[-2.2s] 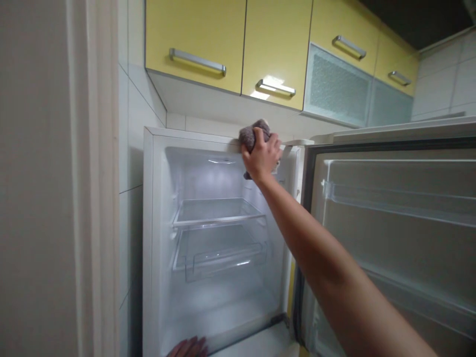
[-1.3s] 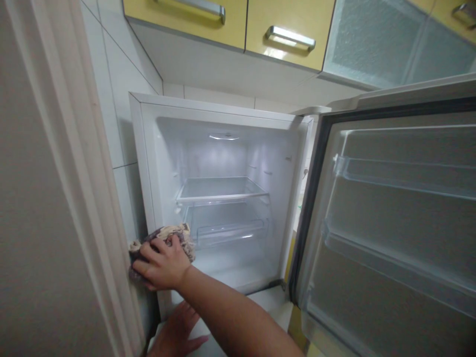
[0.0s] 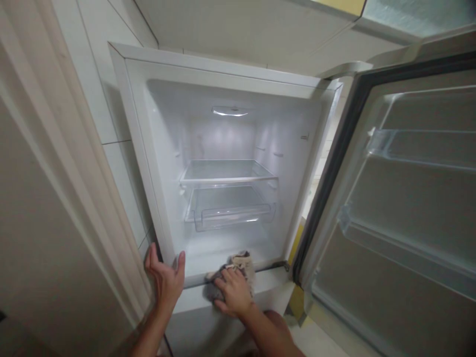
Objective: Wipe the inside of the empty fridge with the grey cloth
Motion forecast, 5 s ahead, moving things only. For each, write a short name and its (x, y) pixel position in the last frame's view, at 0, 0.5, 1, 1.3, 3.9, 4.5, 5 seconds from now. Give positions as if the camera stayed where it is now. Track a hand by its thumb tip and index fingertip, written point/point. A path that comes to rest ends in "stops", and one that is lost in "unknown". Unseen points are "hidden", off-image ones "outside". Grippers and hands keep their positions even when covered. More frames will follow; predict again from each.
grey patterned cloth: (234, 273) (224, 280) (269, 271) (241, 281) (345, 307) (238, 241) (200, 246)
clear plastic fridge drawer: (230, 208) (230, 208) (230, 208) (230, 208) (233, 277) (225, 274) (226, 268)
left hand: (184, 251)/(155, 245) (181, 244)/(152, 242) (183, 247)/(155, 240) (218, 227)/(212, 210) (226, 314)/(240, 296) (226, 320)/(235, 290) (232, 309)/(233, 286)
right hand: (212, 304)/(214, 282) (195, 303)/(200, 280) (248, 288)/(248, 268) (213, 298)/(217, 275) (337, 329)/(337, 295) (235, 250)/(235, 234) (194, 260)/(194, 243)

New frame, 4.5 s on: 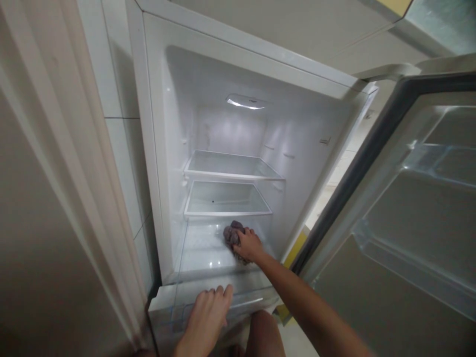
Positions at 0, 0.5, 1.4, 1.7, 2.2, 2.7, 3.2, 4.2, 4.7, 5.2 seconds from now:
grey patterned cloth: (237, 240) (196, 242) (197, 255) (195, 266) (195, 234) (203, 277) (246, 272) (197, 255) (237, 238) (242, 245)
left hand: (220, 322)/(230, 291) (227, 312)/(229, 287) (227, 326)/(227, 294) (226, 322)/(227, 291) (233, 317)/(231, 307) (233, 310)/(234, 283) (231, 310)/(235, 283) (230, 309)/(232, 287) (228, 316)/(230, 291) (225, 312)/(228, 286)
right hand: (232, 249)/(233, 233) (189, 255)/(190, 238) (191, 260)/(189, 247) (189, 271)/(186, 261) (193, 225)/(197, 218) (211, 282)/(202, 285) (247, 266)/(238, 270) (200, 262)/(189, 257) (235, 237)/(231, 228) unknown

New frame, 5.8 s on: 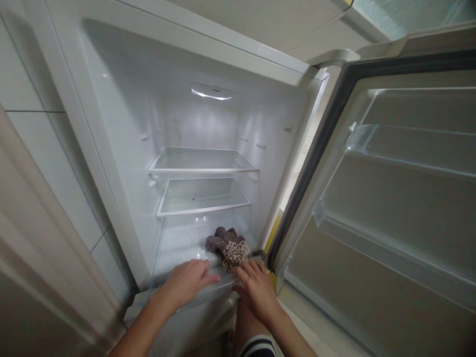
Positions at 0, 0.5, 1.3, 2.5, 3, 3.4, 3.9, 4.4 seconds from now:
grey patterned cloth: (228, 248) (218, 229) (203, 233) (204, 251) (190, 296) (180, 299) (193, 291) (188, 273)
clear plastic fridge drawer: (201, 260) (206, 261) (208, 270) (205, 280) (206, 271) (204, 271) (203, 272) (204, 283)
left hand: (216, 274)/(210, 273) (227, 231)/(229, 221) (207, 233)/(204, 221) (210, 256)/(207, 241) (204, 305)/(197, 297) (203, 297)/(190, 294) (206, 298)/(208, 284) (197, 281)/(194, 245)
right hand: (232, 288)/(232, 275) (230, 288)/(232, 278) (226, 303)/(240, 293) (229, 313)/(244, 297) (226, 309)/(242, 292) (222, 305)/(238, 289) (222, 307)/(240, 289) (229, 324)/(245, 302)

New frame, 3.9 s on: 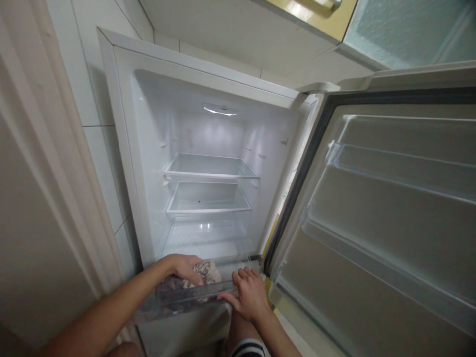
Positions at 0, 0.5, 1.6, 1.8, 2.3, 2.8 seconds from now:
grey patterned cloth: (192, 281) (189, 265) (229, 258) (207, 260) (219, 242) (217, 280)
clear plastic fridge drawer: (202, 265) (202, 274) (207, 269) (204, 276) stops
left hand: (202, 287)/(205, 277) (196, 273)/(196, 241) (227, 264)/(236, 252) (200, 267)/(213, 250) (222, 242)/(219, 234) (210, 289)/(221, 274)
right hand: (216, 297)/(234, 285) (221, 311)/(237, 295) (223, 314)/(243, 293) (225, 319)/(243, 296) (221, 305)/(237, 308) (221, 314)/(242, 305)

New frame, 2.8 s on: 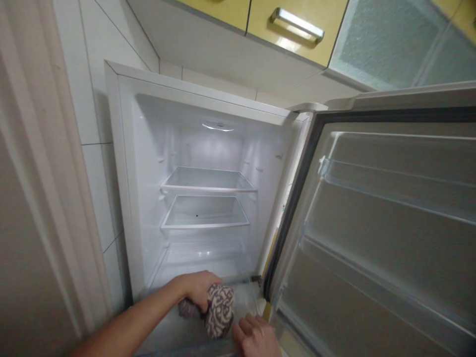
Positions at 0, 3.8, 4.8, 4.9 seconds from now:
grey patterned cloth: (211, 306) (232, 270) (186, 289) (180, 289)
clear plastic fridge drawer: (197, 300) (192, 304) (200, 273) (206, 276)
left hand: (202, 319)/(216, 299) (236, 283)/(237, 270) (175, 309)/(190, 294) (176, 315)/(194, 300)
right hand: (213, 350)/(238, 338) (214, 345)/(235, 341) (208, 284)/(216, 271) (187, 290)/(184, 276)

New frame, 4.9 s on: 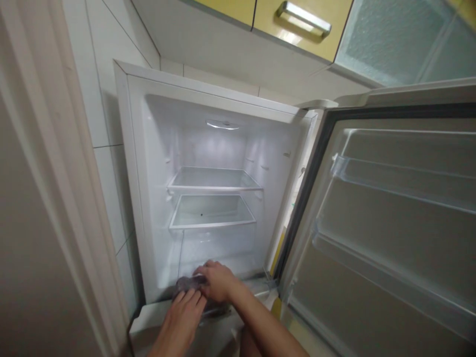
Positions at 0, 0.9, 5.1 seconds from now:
grey patterned cloth: (193, 288) (221, 277) (214, 240)
clear plastic fridge drawer: (217, 275) (208, 295) (212, 288)
left hand: (190, 313)/(206, 298) outside/(198, 335) (186, 349)/(191, 323)
right hand: (200, 289)/(196, 275) (213, 283)/(219, 254) (220, 238)/(213, 226)

